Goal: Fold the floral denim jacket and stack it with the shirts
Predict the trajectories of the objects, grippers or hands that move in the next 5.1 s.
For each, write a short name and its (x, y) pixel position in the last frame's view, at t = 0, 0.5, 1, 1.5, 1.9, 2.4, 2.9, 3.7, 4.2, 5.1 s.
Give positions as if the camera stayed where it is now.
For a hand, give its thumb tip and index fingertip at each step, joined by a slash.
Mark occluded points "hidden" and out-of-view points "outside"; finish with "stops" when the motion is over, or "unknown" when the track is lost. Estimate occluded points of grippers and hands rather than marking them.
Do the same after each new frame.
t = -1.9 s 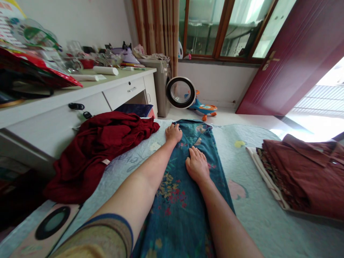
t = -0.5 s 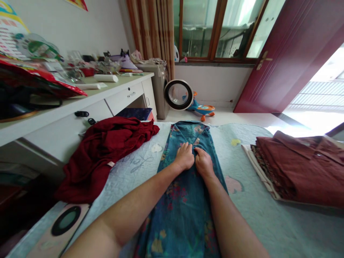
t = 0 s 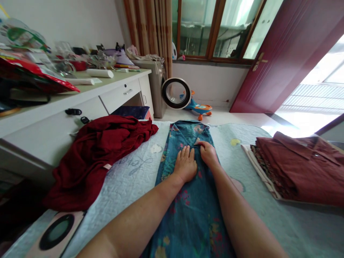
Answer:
blue floral denim jacket: (192, 186) (200, 182) (202, 181) (205, 179) (206, 179) (205, 178) (204, 180) (196, 192) (194, 205) (196, 199)
left hand: (195, 161)/(193, 149) (196, 162)/(198, 152) (197, 164)/(198, 153) (202, 169)/(205, 157) (203, 168)/(205, 158) (200, 166)/(198, 155) (199, 166)/(198, 156) (197, 166)/(198, 156) (196, 186)/(197, 174) (196, 246)/(197, 210)
right hand: (201, 146)/(195, 144) (195, 142)/(194, 142) (206, 131)/(204, 129) (204, 131)/(201, 129) (202, 132)/(201, 129) (191, 141)/(193, 134) (196, 137)/(196, 135) (199, 154)/(196, 149) (198, 189)/(201, 171) outside/(196, 218)

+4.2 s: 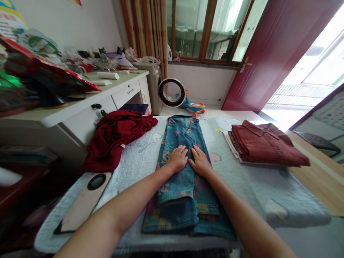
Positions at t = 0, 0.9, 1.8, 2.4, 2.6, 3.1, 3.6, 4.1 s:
blue floral denim jacket: (186, 171) (186, 162) (185, 167) stops
left hand: (187, 158)/(188, 151) (186, 188)/(187, 170) (192, 237)/(193, 210) (186, 238)/(191, 210) (185, 237)/(191, 210) (181, 231)/(193, 211) (184, 232)/(191, 218) (190, 230)/(198, 209)
right hand: (189, 160)/(191, 149) (187, 194)/(186, 173) (195, 223)/(187, 207) (197, 234)/(188, 211) (196, 228)/(187, 210) (195, 227)/(188, 207) (206, 230)/(194, 211) (205, 231)/(197, 217)

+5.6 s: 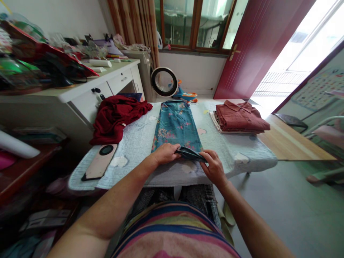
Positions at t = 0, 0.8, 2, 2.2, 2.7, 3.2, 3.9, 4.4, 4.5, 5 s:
blue floral denim jacket: (176, 128) (177, 126) (176, 125) (177, 126) (176, 126) (177, 128) (176, 128) (175, 124) (175, 123) (176, 119)
left hand: (180, 156)/(178, 153) (182, 153)/(182, 153) (181, 157)/(182, 156) (180, 158)/(182, 157) (181, 158)/(181, 158) (179, 161)/(178, 154) (168, 162)/(172, 158) (178, 141)/(182, 142) (178, 140)/(182, 141) (154, 116)/(165, 121)
right hand: (202, 161)/(198, 154) (197, 157)/(194, 146) (195, 148)/(196, 153) (194, 152)/(196, 151) (198, 155)/(198, 158) (179, 162)/(180, 153) (180, 159)/(179, 156) (179, 149)/(181, 148) (180, 143)/(181, 143) (179, 113)/(179, 114)

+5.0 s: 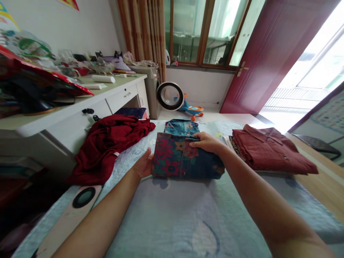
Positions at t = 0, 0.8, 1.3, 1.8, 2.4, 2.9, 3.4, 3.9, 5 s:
left hand: (155, 149)/(170, 153) (167, 149)/(167, 145) (168, 146)/(164, 135) (195, 160)/(194, 149) (192, 150)/(191, 144) (187, 145)/(188, 140) (186, 146)/(186, 140) (186, 146)/(186, 140) (185, 146)/(179, 139)
right hand: (189, 145)/(189, 145) (197, 139)/(201, 134) (203, 148)/(202, 141) (201, 141)/(202, 139) (202, 141)/(202, 140) (190, 144)/(187, 139) (189, 144)/(191, 140) (192, 145)/(191, 145) (190, 145)/(195, 141)

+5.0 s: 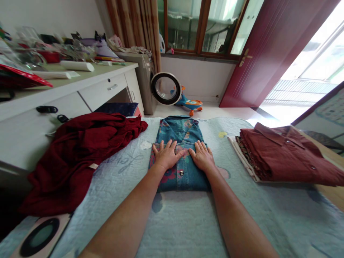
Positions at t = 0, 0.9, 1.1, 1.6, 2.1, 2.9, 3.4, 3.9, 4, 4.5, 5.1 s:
left hand: (184, 151)/(176, 142) (178, 146)/(177, 143) (169, 144)/(170, 140) (166, 141)/(168, 140) (180, 148)/(182, 139) (186, 152)/(185, 143) stops
right hand: (190, 149)/(195, 143) (182, 153)/(180, 146) (180, 156)/(180, 145) (179, 157)/(180, 145) (183, 153)/(183, 144) (191, 149)/(196, 143) (195, 148)/(195, 141) (188, 150)/(188, 145) (188, 150)/(188, 144) (188, 150)/(191, 144) unknown

